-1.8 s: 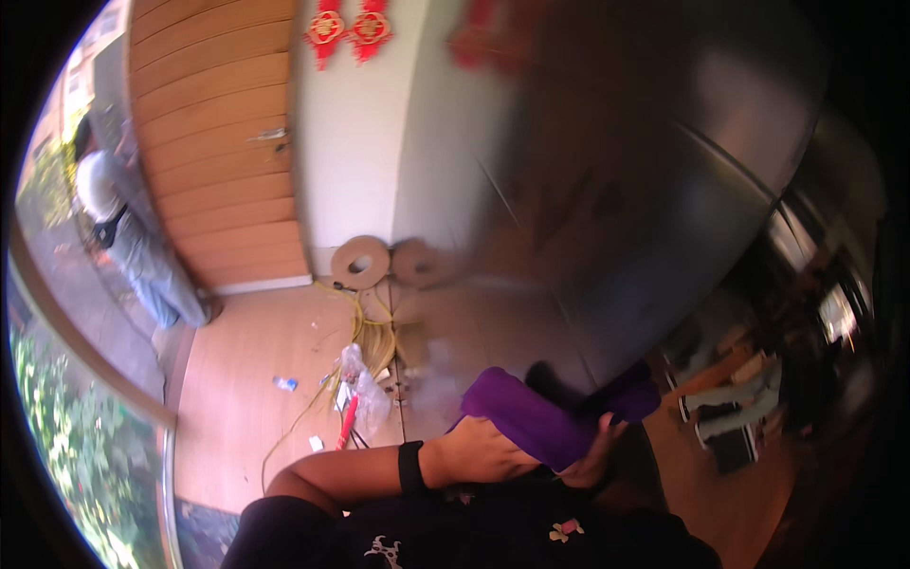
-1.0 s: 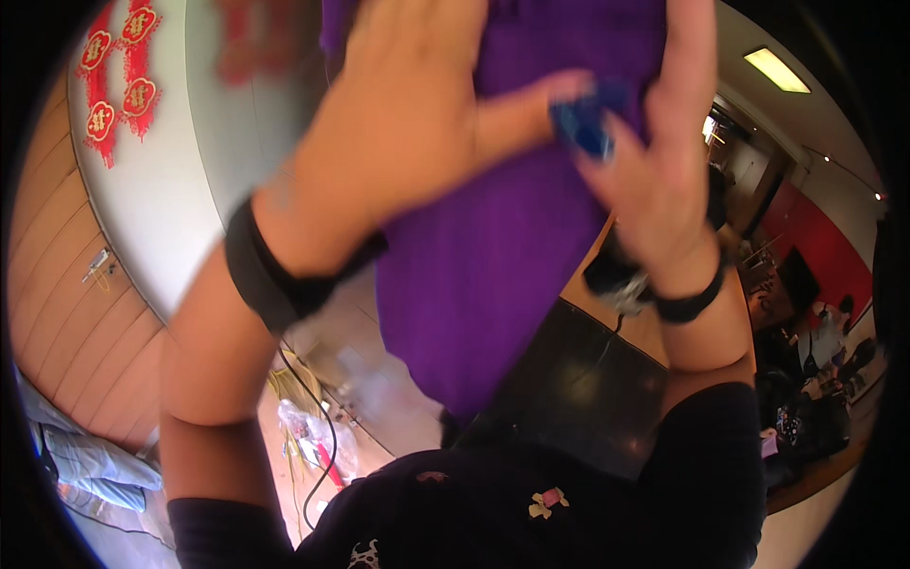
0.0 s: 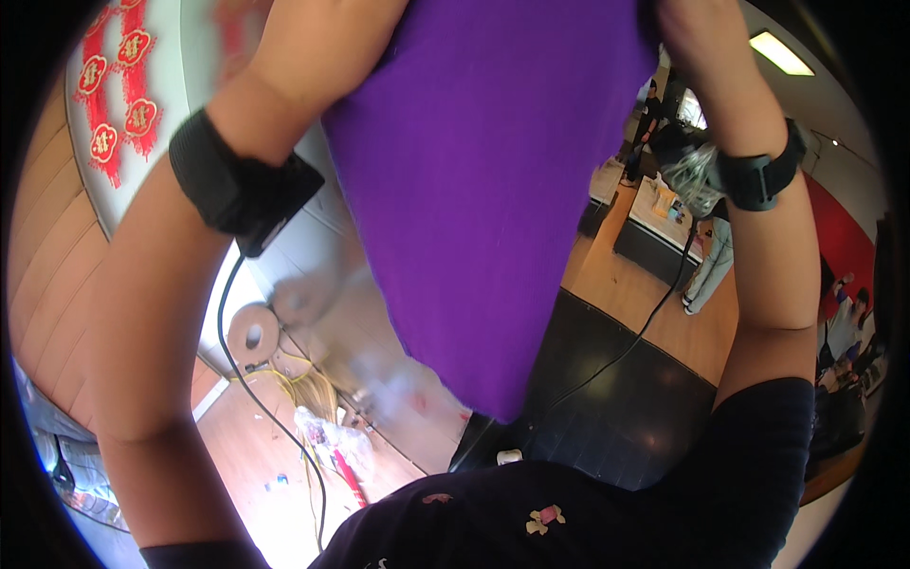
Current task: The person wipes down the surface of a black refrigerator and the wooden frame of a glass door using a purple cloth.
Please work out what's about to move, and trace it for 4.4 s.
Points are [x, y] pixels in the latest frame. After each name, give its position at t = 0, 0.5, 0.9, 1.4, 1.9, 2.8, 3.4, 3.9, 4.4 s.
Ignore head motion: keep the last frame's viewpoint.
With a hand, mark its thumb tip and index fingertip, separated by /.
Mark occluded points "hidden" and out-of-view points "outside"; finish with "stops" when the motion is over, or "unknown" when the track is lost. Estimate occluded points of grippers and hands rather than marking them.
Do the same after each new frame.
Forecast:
purple cloth: [483, 178] [485, 210] [452, 335] [487, 344] [574, 148] [506, 118] [434, 116] [436, 140] [424, 161]
left hand: outside [448, 281]/[452, 179] [443, 375]/[473, 343] [487, 386]/[530, 353] [591, 108]/outside unknown

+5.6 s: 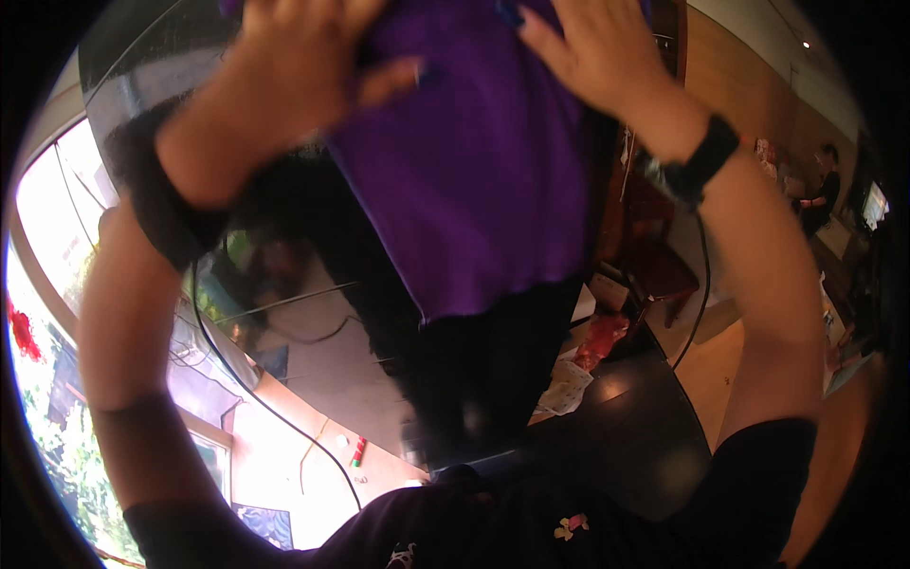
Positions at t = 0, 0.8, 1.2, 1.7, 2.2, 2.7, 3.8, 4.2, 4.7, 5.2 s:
purple cloth: [476, 149] [458, 385] [488, 377] [440, 391] [420, 388] [432, 385] [429, 403] [410, 361] [415, 370] [393, 350]
left hand: [401, 77]/outside [424, 395]/[419, 393] [468, 395]/[461, 391] [417, 411]/[411, 403] [432, 428]/[410, 389] [449, 441]/[461, 397] [420, 442]/[427, 368] [403, 425]/[413, 352] [427, 483]/[446, 448] [413, 324]/[412, 256]
right hand: [524, 25]/outside [495, 378]/[489, 351] [527, 377]/[544, 339] [479, 393]/[487, 344] [419, 428]/[398, 415] [421, 429]/[404, 403] [429, 445]/[398, 429] [428, 433]/[390, 419] [399, 418]/[364, 393] [390, 442]/[356, 414]

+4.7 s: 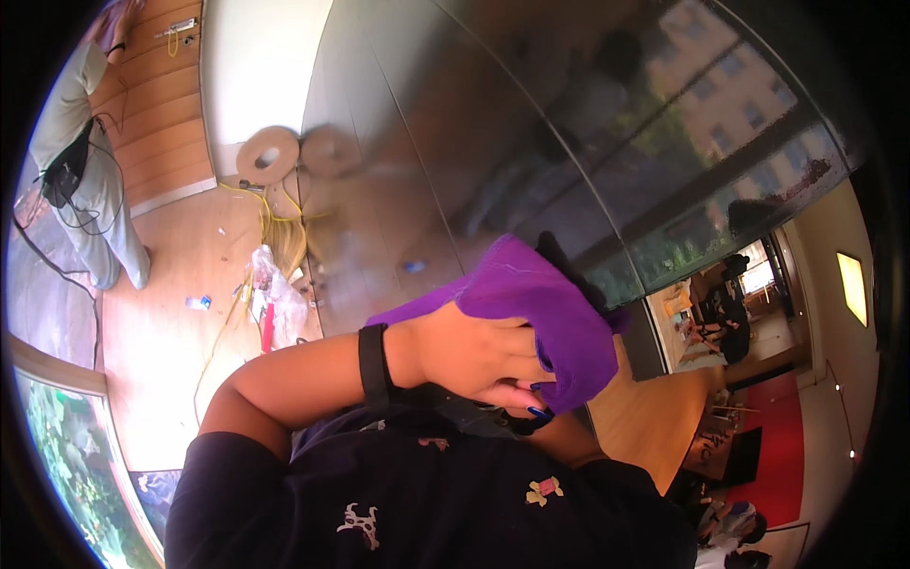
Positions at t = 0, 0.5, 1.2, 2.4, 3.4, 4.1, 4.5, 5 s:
purple cloth: [533, 299] [512, 274] [448, 338] [444, 331] [500, 289] [589, 237] [554, 197] [464, 239]
left hand: [527, 411]/[545, 374] [518, 245]/[516, 169] [455, 349]/[459, 308] [483, 366]/[486, 337] [514, 332]/[508, 296] [589, 298]/[584, 236] [523, 295]/[498, 245] [475, 288]/[407, 250]
right hand: [513, 351]/[544, 332] [503, 379]/[502, 356] [471, 383]/[458, 369] [479, 360]/[471, 318] [510, 297]/[519, 270] [602, 238]/[622, 196] [576, 214]/[602, 143] [516, 227]/[538, 156]

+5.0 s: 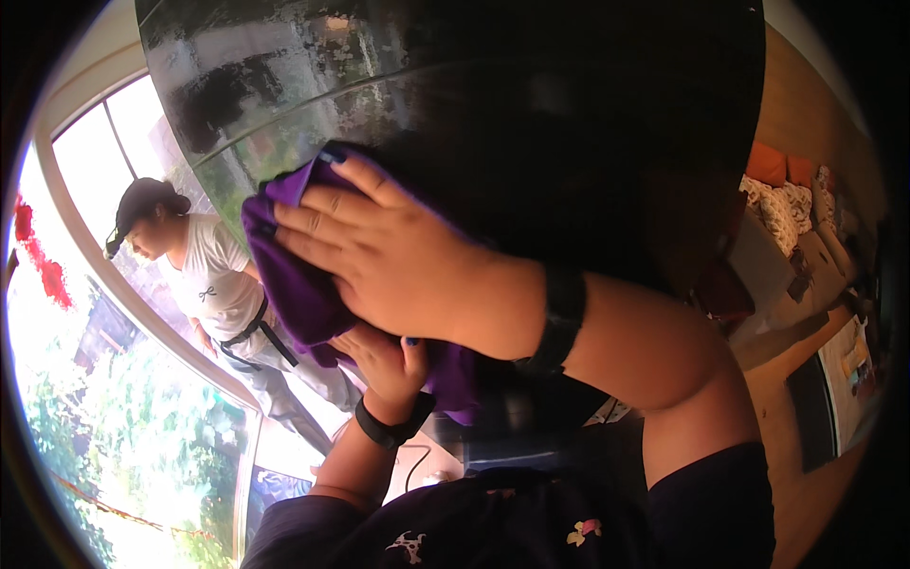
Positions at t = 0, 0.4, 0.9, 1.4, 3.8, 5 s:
purple cloth: [327, 284] [464, 251] [548, 275] [474, 282] [473, 304] [490, 381]
left hand: [418, 335]/[340, 299] [488, 318]/[426, 271] [525, 330]/[503, 288] [453, 295]/[420, 263] [430, 343]/[402, 300] [448, 420]/[455, 404]
right hand: [338, 271]/[288, 231] [473, 205]/[450, 123] [593, 229]/[631, 170] [563, 275]/[610, 226] [543, 284]/[550, 221] [548, 391]/[577, 354]

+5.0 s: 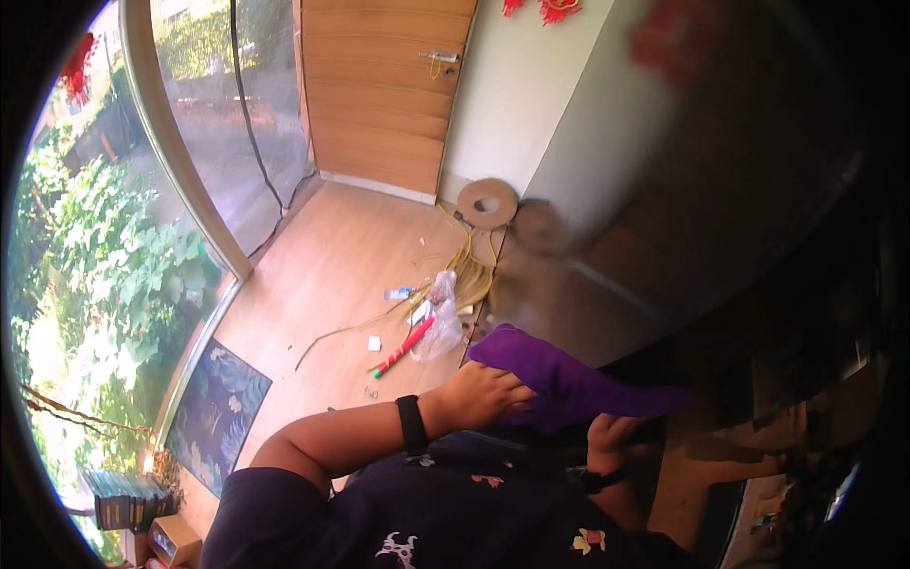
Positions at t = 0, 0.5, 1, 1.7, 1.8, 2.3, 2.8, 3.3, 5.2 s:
purple cloth: [566, 381] [391, 380] [279, 340] [235, 254] [233, 246] [204, 200] [177, 166] [148, 176] [173, 156]
left hand: [521, 405]/[533, 392] [361, 421]/[363, 398] [266, 373]/[258, 348] [216, 304]/[207, 281] [212, 292]/[204, 269] [182, 228]/[180, 217] [164, 180]/[153, 166] [145, 171]/[122, 161] [187, 147]/[183, 137]
right hand: [600, 408]/[639, 389] [449, 378]/[456, 342] [340, 304]/[338, 257] [285, 257]/[279, 219] [282, 249]/[277, 211] [242, 196]/[238, 167] [227, 176]/[222, 149] [185, 184]/[174, 164] [199, 180]/[176, 176]

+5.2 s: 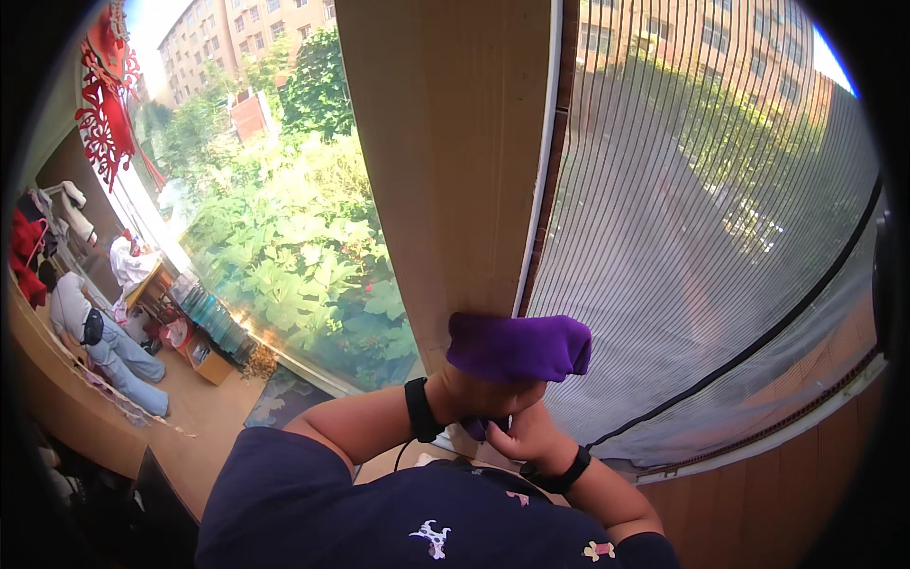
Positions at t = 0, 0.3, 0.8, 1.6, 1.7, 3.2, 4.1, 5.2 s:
purple cloth: [515, 349] [502, 339] [489, 302] [496, 361] [495, 363] [499, 417] [701, 566] hidden
left hand: [533, 381]/[547, 361] [527, 374]/[533, 337] [474, 320]/[455, 250] [493, 382]/[503, 329] [494, 384]/[502, 328] [495, 453]/[520, 440] [707, 499]/[676, 524] unknown
right hand: [490, 431]/[488, 372] [480, 414]/[483, 359] [508, 375]/[581, 293] [511, 375]/[539, 341] [512, 374]/[540, 338] [510, 437]/[526, 421] outside/[711, 563] unknown

